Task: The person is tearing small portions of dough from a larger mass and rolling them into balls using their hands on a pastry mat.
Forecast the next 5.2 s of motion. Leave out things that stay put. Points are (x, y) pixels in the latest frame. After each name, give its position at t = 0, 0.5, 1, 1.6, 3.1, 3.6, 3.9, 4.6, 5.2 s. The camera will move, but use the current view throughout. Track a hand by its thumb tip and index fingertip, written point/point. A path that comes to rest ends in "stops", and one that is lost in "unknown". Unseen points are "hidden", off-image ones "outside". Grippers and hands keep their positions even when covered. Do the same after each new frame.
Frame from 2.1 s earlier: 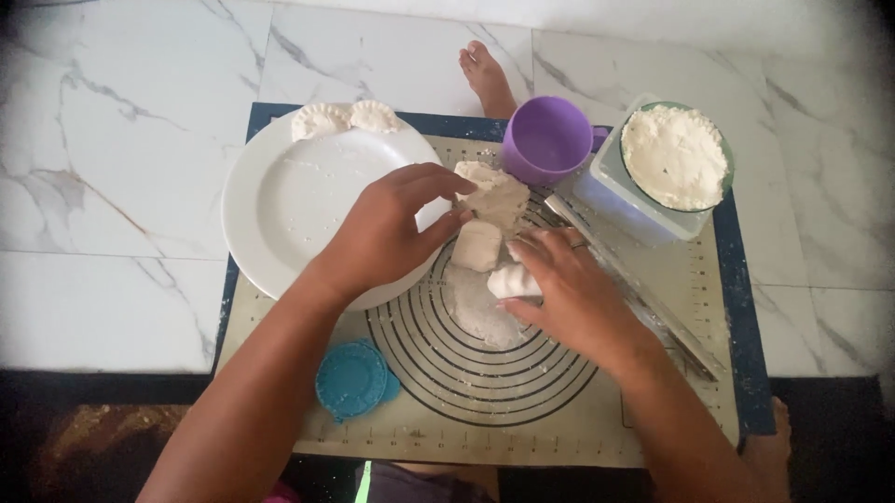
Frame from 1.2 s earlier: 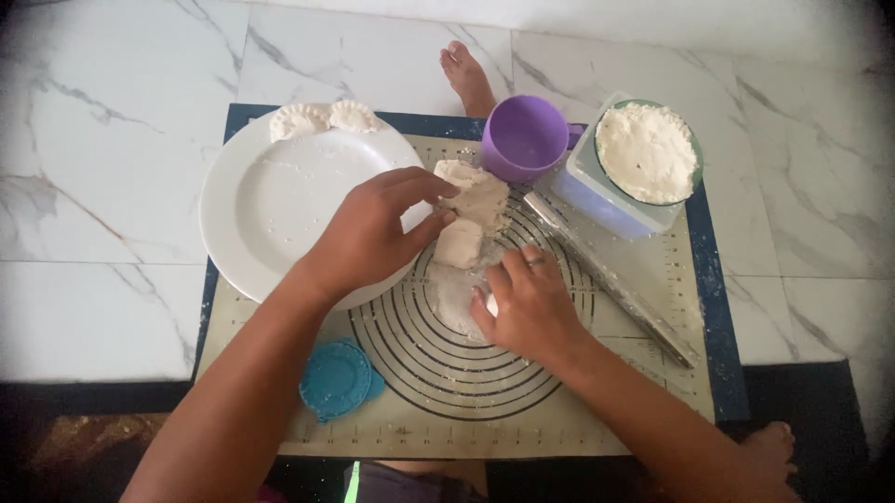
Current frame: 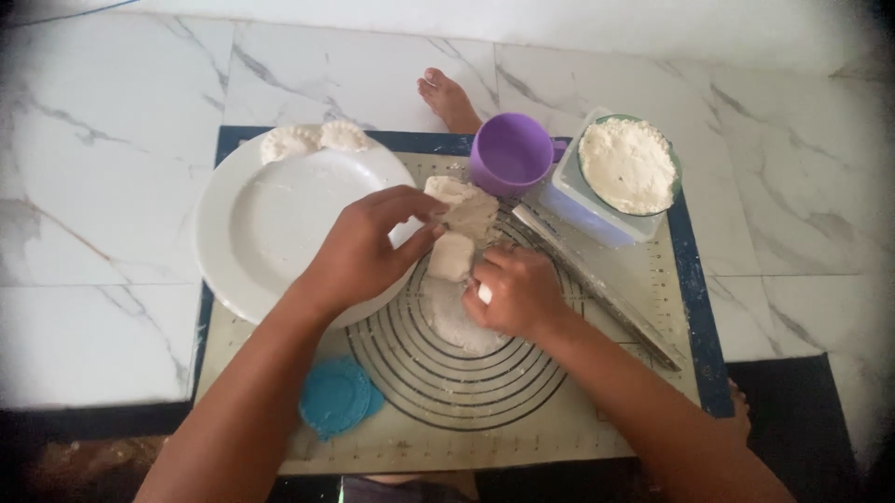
smooth white dough ball: (489, 292) (497, 288) (490, 323) (491, 316) (492, 313) (533, 234) (527, 135) (529, 110) (559, 107)
left hand: (434, 231)/(441, 213) (430, 224)/(441, 209) (431, 225)/(442, 210) (433, 225)/(443, 209) (432, 228)/(444, 213) (419, 214)/(432, 201) (417, 223)/(424, 207) stops
right hand: (472, 278)/(480, 283) (487, 293)/(495, 265) (470, 321)/(472, 301) (470, 305)/(486, 307) (473, 304)/(489, 302) (518, 207)/(516, 206) (532, 156)/(526, 108) (538, 138)/(528, 79) (555, 132)/(574, 81)

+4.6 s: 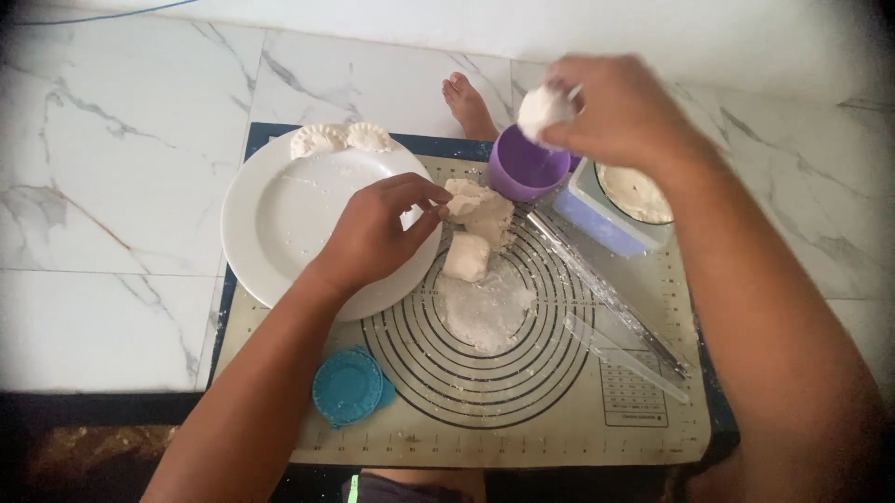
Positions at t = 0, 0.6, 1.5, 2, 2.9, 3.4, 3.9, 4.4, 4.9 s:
smooth white dough ball: (545, 115) (574, 112) (591, 82) (591, 102) (555, 249) (529, 210) (548, 218) (556, 235) (560, 242)
right hand: (553, 141)/(546, 86) (569, 136)/(589, 89) (584, 110)/(633, 59) (615, 98)/(633, 79) (565, 208)/(552, 223) (564, 185)/(524, 161) (574, 181)/(542, 172) (569, 202)/(545, 198) (577, 216)/(557, 205)

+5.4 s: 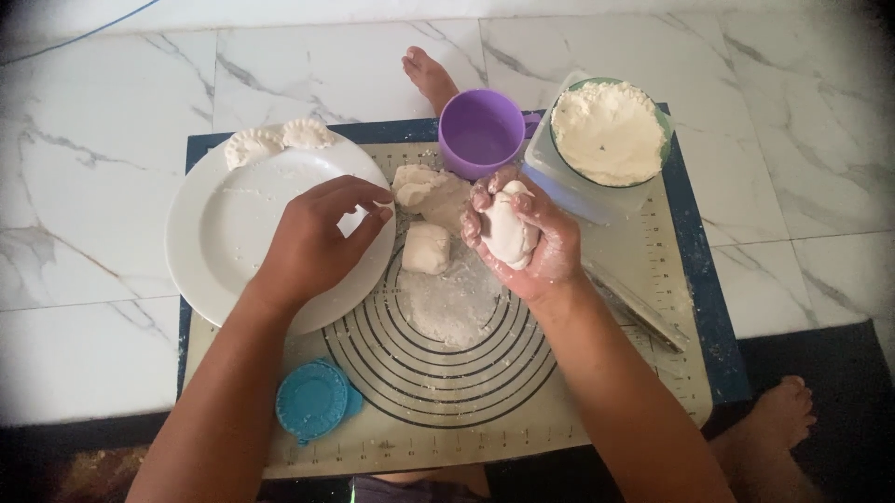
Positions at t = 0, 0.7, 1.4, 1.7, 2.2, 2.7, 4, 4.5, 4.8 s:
smooth white dough ball: (509, 225) (517, 238) (505, 214) (502, 240) (495, 214) (505, 205) (511, 225) (505, 220) (485, 212)
right hand: (520, 199)/(498, 186) (519, 201)/(503, 208) (521, 167)/(498, 162) (497, 195)/(486, 201) (516, 166)/(489, 169) (522, 157)/(490, 155) (495, 209)/(503, 183) (521, 184)/(498, 179) (503, 165)/(472, 151)

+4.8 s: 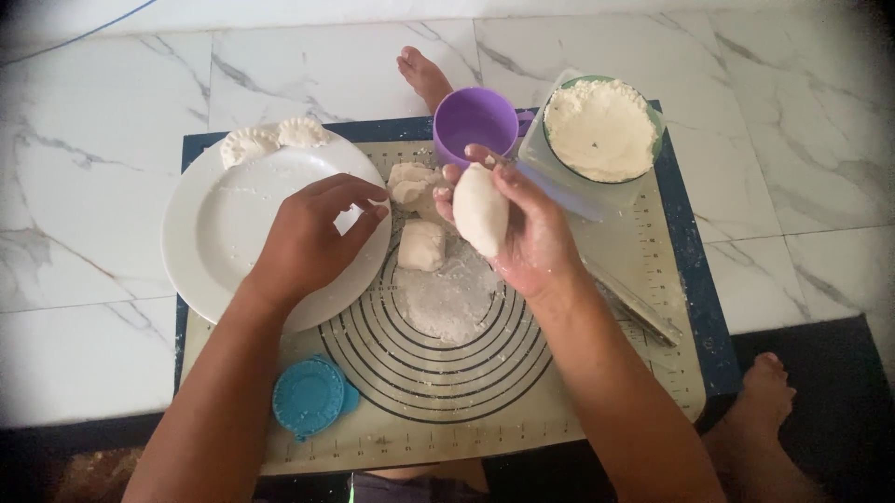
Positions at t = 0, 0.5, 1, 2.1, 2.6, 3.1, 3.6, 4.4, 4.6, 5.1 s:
smooth white dough ball: (480, 210) (498, 238) (497, 236) (487, 223) (497, 206) (508, 214) (516, 222) (499, 227) (507, 247) (500, 225)
right hand: (496, 163)/(466, 150) (490, 186)/(481, 200) (503, 179)/(482, 201) (488, 181)/(475, 165) (525, 152)/(496, 150) (520, 171)/(509, 181) (548, 153)/(513, 183) (536, 151)/(497, 186) (540, 155)/(507, 223) (535, 153)/(499, 178)

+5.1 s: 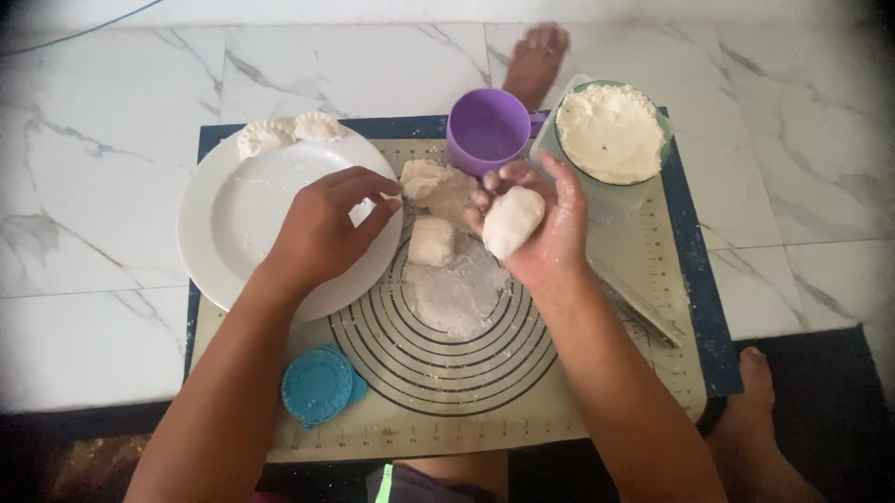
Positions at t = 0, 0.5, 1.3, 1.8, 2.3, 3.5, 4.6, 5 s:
smooth white dough ball: (512, 221) (508, 221) (510, 246) (494, 185) (513, 234) (500, 200) (480, 205) (498, 224)
right hand: (548, 151)/(512, 174) (531, 181)/(510, 165) (540, 163)/(528, 218) (525, 147)/(497, 143) (525, 170)/(519, 205) (540, 148)/(500, 152) (497, 168)/(482, 154) (520, 166)/(491, 174)

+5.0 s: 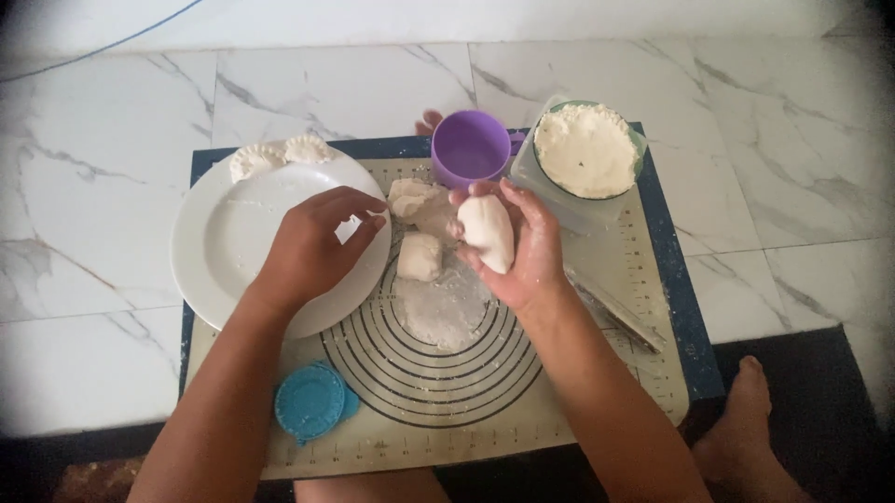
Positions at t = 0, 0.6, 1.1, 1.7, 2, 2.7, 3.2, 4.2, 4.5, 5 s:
smooth white dough ball: (487, 232) (473, 218) (489, 230) (487, 248) (488, 253) (503, 221) (497, 242) (346, 194) (342, 193) (356, 197)
left hand: (373, 221)/(383, 204) (371, 225)/(383, 208) (373, 218)/(383, 204) (366, 215)/(377, 200) (367, 218)/(378, 205) (435, 234)/(446, 207) (471, 300)/(504, 216) (384, 193)/(368, 163) (382, 192)/(365, 161) (331, 146)/(364, 137)
right hand: (506, 176)/(479, 184) (497, 184)/(475, 178) (501, 184)/(483, 194) (483, 212)/(491, 226) (483, 216)/(492, 231) (507, 184)/(498, 186) (508, 186)/(496, 212) (576, 154)/(509, 157) (575, 156)/(511, 164) (554, 157)/(506, 166)

